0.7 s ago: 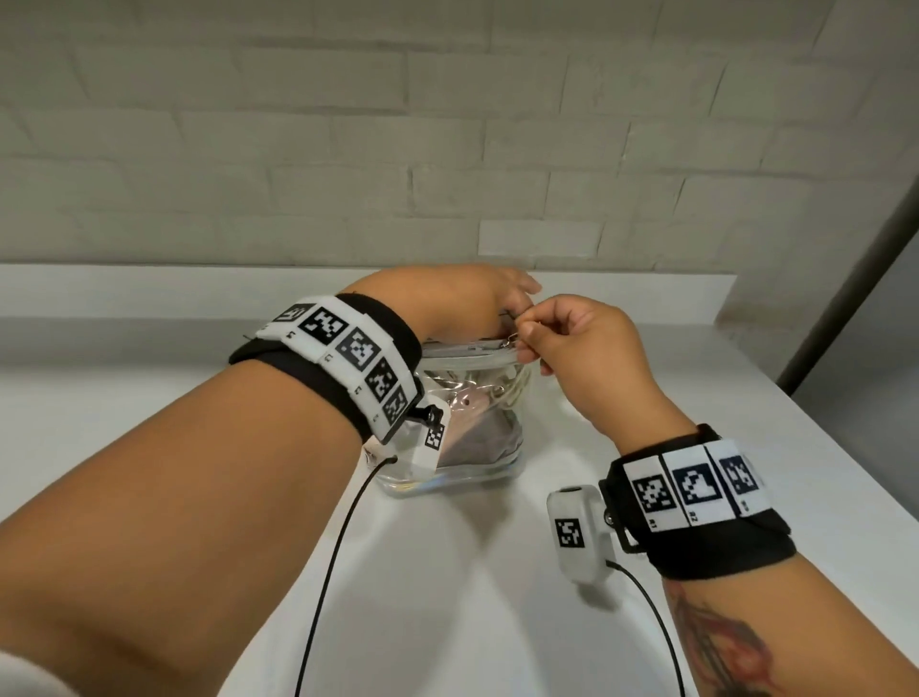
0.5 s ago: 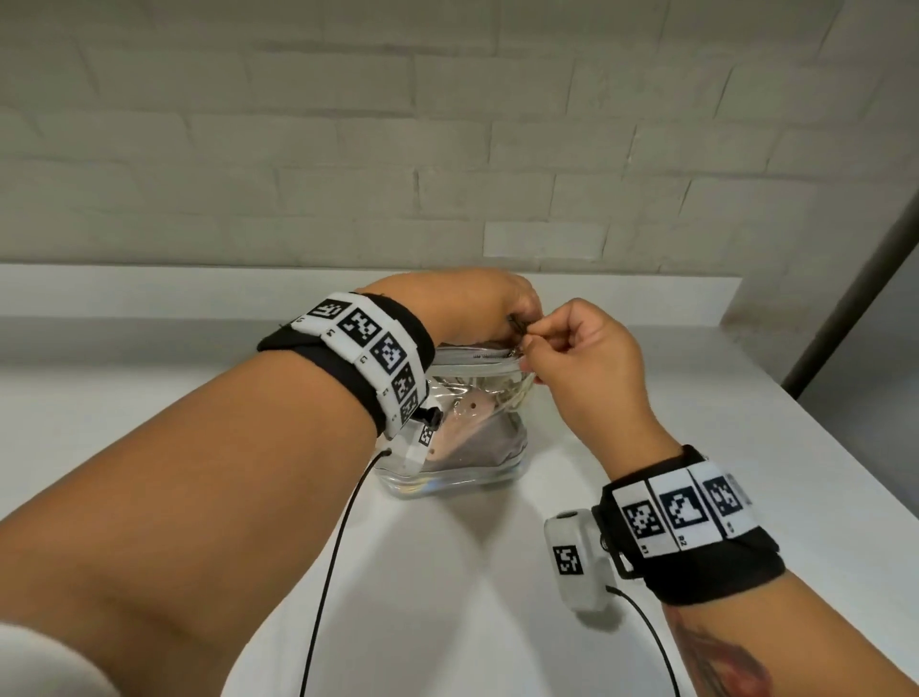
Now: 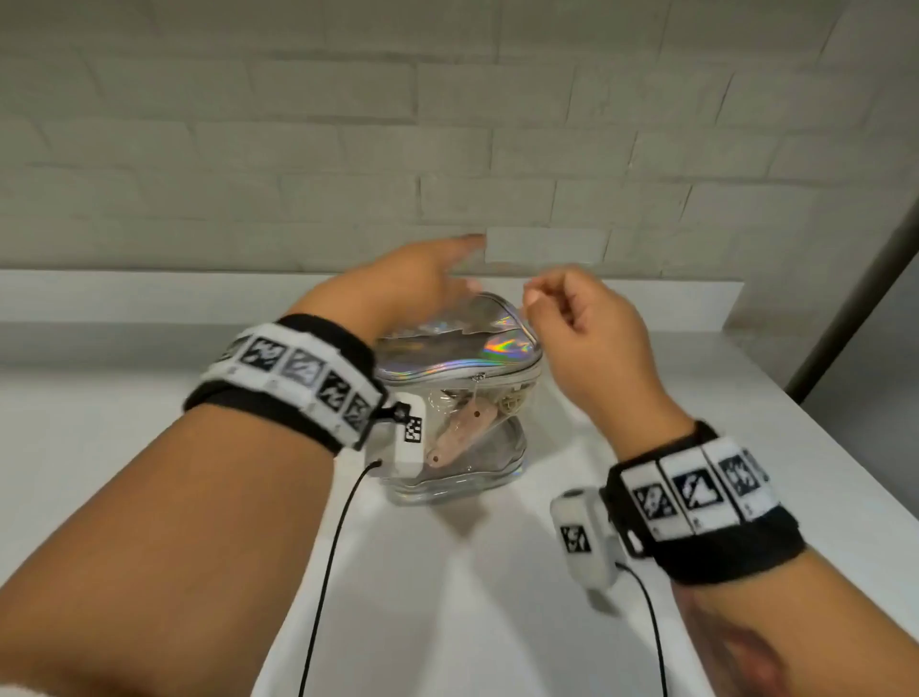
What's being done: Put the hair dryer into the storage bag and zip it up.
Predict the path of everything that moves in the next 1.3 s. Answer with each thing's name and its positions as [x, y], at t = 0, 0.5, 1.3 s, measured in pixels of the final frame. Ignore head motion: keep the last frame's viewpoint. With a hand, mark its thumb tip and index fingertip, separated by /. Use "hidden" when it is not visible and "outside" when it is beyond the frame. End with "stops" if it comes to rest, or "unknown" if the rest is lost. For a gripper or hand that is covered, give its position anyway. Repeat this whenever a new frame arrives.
clear storage bag with holographic lid: [459, 398] [436, 401] [462, 387]
left hand: [481, 288]/[490, 250] [386, 302]/[406, 313] [386, 291]/[382, 321]
right hand: [527, 298]/[521, 302] [423, 309]/[416, 307] [491, 293]/[497, 300]

